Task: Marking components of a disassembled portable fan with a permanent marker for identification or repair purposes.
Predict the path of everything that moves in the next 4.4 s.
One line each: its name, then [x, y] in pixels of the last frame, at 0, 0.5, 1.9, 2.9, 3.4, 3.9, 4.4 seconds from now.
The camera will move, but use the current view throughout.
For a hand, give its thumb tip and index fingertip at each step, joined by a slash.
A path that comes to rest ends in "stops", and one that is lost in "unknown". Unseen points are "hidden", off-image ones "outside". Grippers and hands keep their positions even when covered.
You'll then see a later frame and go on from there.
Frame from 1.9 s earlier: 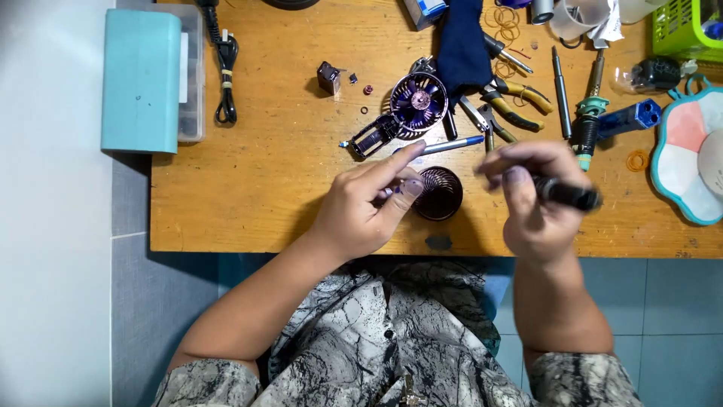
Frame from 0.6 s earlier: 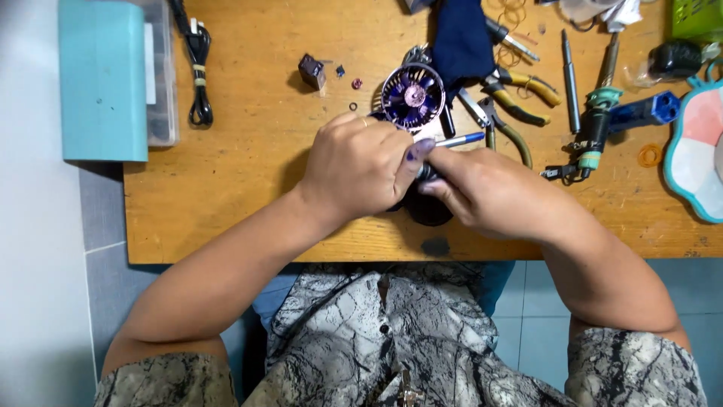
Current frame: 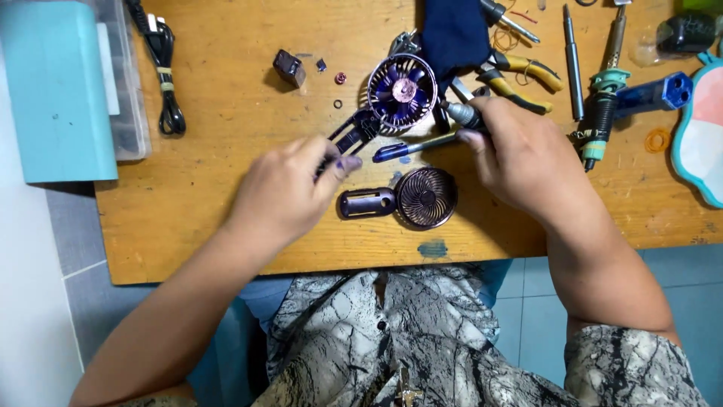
black permanent marker: [480, 121] [488, 113] [516, 101] [650, 105] [557, 153] [524, 163] [543, 165]
purple fan grille with handle shell: [407, 200] [407, 200] [409, 199] [418, 87] [401, 97] [408, 103] [409, 103]
black marker cap: hidden [409, 142] [389, 140] hidden hidden hidden hidden
left hand: [356, 165]/[334, 164] [395, 150]/[397, 137] [385, 231]/[391, 179] [410, 140]/[408, 103] [405, 163]/[389, 150] [408, 168]/[402, 122] [407, 166]/[401, 128]
right hand: [470, 133]/[475, 106] [475, 126]/[474, 92] [507, 110]/[519, 50] [606, 112]/[612, 62] [511, 160]/[532, 108] [477, 164]/[490, 134] [520, 180]/[521, 134]

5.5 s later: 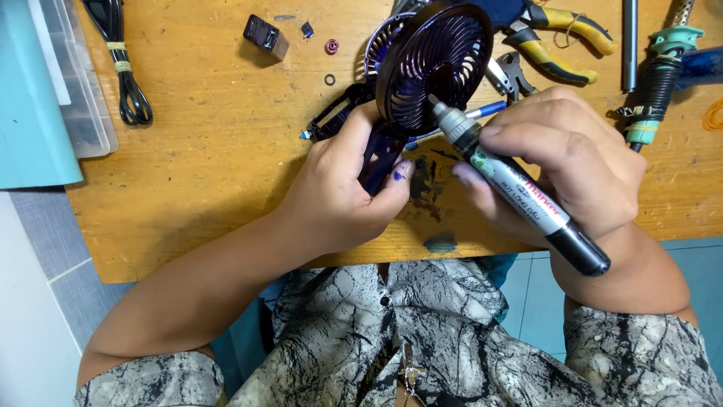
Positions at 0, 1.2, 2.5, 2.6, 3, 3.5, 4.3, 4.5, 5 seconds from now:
black permanent marker: [517, 188] [527, 195] [506, 210] [514, 208] [526, 198] [513, 207] [541, 197] [520, 210] [538, 187]
left hand: [401, 172]/[406, 117] [403, 172]/[410, 112] [396, 174]/[405, 109] [398, 172]/[409, 111] [398, 165]/[402, 114] [394, 163]/[400, 110] [399, 167]/[402, 118] [394, 163]/[397, 121] [394, 162]/[377, 114]
right hand: [459, 165]/[487, 135] [458, 177]/[485, 136] [436, 204]/[461, 151] [448, 206]/[464, 148] [459, 186]/[486, 143] [446, 186]/[471, 150] [468, 179]/[497, 137] [451, 195]/[473, 162] [465, 177]/[490, 131]

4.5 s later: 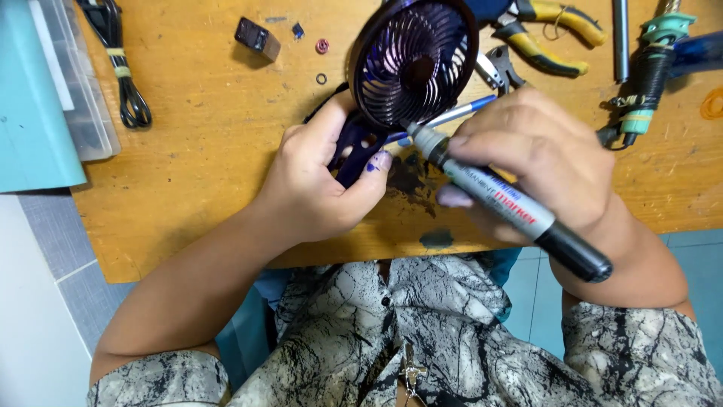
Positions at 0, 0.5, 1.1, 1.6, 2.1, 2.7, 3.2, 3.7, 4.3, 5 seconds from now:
black permanent marker: [506, 200] [521, 176] [542, 172] [532, 179] [529, 189] [511, 195] [518, 190] [516, 199] [531, 186] [526, 168]
purple fan grille with handle shell: [395, 93] [398, 90] [403, 83] [399, 89] [403, 92] [394, 94] [388, 88] [389, 92] [384, 90] [382, 78]
left hand: [383, 157]/[385, 117] [382, 156]/[364, 110] [377, 144]/[367, 82] [366, 143]/[365, 81] [365, 146]/[369, 85] [353, 144]/[360, 82] [351, 139]/[353, 77] [350, 144]/[356, 82] [346, 140]/[353, 79] [350, 119]/[348, 54]
right hand: [438, 187]/[458, 154] [449, 168]/[473, 122] [471, 152]/[487, 125] [477, 189]/[482, 128] [469, 192]/[472, 143] [482, 212]/[459, 141] [457, 168]/[468, 130] [475, 201]/[455, 144] [466, 160]/[475, 128] [460, 150]/[469, 111]

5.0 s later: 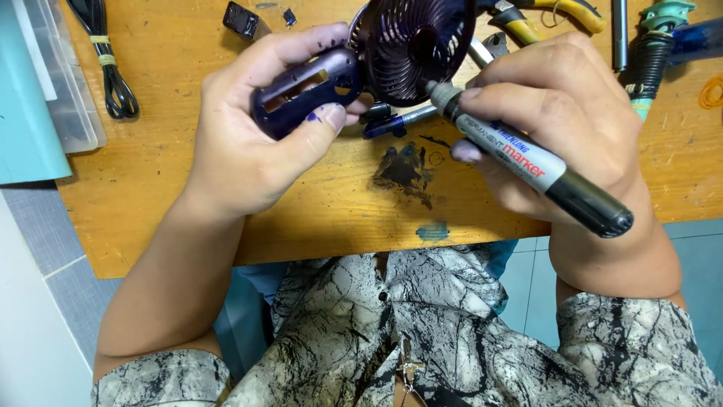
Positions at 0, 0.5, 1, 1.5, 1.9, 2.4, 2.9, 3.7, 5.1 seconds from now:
black permanent marker: [525, 157] [527, 166] [514, 179] [538, 159] [533, 166] [514, 187] [503, 187] [519, 182] [508, 190]
purple fan grille with handle shell: [377, 64] [367, 68] [371, 70] [368, 71] [363, 70] [360, 69] [363, 64] [368, 69] [355, 73]
left hand: [345, 107]/[342, 40] [325, 99]/[329, 30] [328, 90]/[329, 36] [322, 89]/[318, 32] [317, 82]/[302, 37] [313, 74]/[306, 51] [318, 74]/[305, 51] [320, 78]/[307, 59] [300, 59]/[312, 20]
right hand: [458, 139]/[467, 99] [459, 145]/[469, 108] [447, 174]/[454, 124] [466, 143]/[480, 97] [459, 143]/[473, 105] [447, 179]/[456, 138] [436, 176]/[444, 131] [453, 164]/[458, 128] [444, 181]/[445, 140]

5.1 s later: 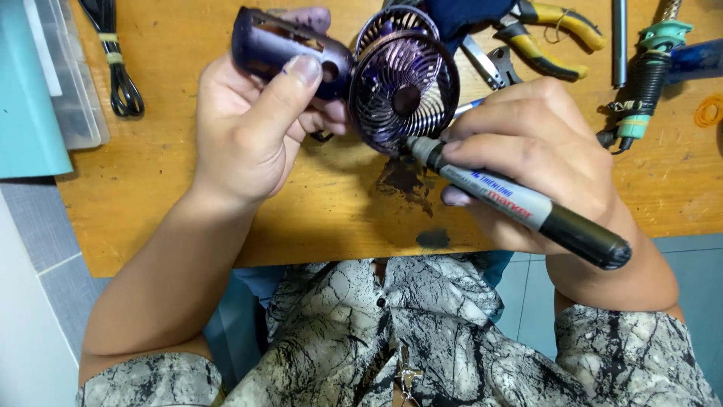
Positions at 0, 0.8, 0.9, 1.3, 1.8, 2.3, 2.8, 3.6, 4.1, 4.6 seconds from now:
black permanent marker: [513, 201] [513, 193] [511, 197] [519, 191] [541, 192] [543, 205] [540, 200] [541, 192] [554, 195] [559, 175]
left hand: [311, 67]/[323, 29] [324, 72]/[319, 71] [329, 75]/[330, 73] [327, 77]/[329, 68] [320, 70]/[324, 66] [314, 71]/[325, 66] [320, 77]/[322, 66] [322, 76]/[327, 68] [308, 68]/[303, 52] [315, 71]/[306, 60]
right hand: [449, 190]/[451, 150] [451, 190]/[452, 145] [468, 212]/[453, 147] [457, 179]/[456, 140] [466, 168]/[477, 138] [479, 216]/[475, 154] [460, 184]/[471, 144] [453, 174]/[478, 136] [463, 177]/[481, 148] [473, 149]/[496, 117]

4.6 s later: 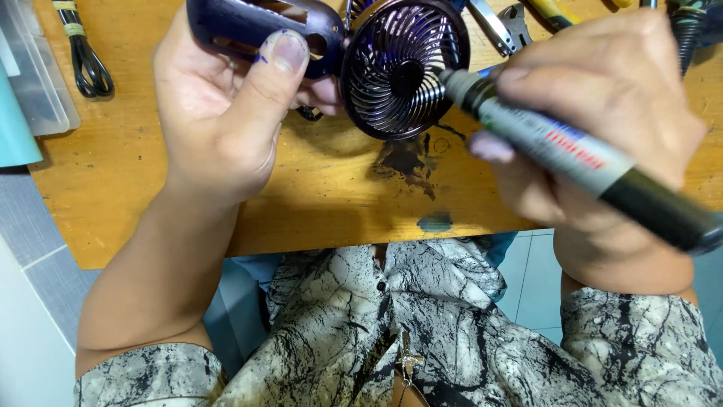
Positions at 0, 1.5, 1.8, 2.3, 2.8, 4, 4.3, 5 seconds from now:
black permanent marker: [578, 157] [547, 165] [564, 134] [543, 145] [556, 150] [574, 157] [571, 153] [576, 158]
purple fan grille with handle shell: [351, 53] [335, 37] [339, 44] [344, 45] [344, 54] [336, 73] [337, 71] [338, 82]
left hand: [296, 40]/[286, 27] [270, 28]/outside [280, 31]/outside [286, 37]/outside [289, 39]/outside [289, 30]/outside [290, 28]/outside [292, 32]/[298, 16]
right hand: [479, 129]/[506, 91] [490, 182]/[490, 107] [474, 131]/[490, 100] [460, 143]/[469, 113] [470, 135]/[492, 91] [475, 160]/[482, 112] [478, 141]/[494, 89] [481, 153]/[489, 96]

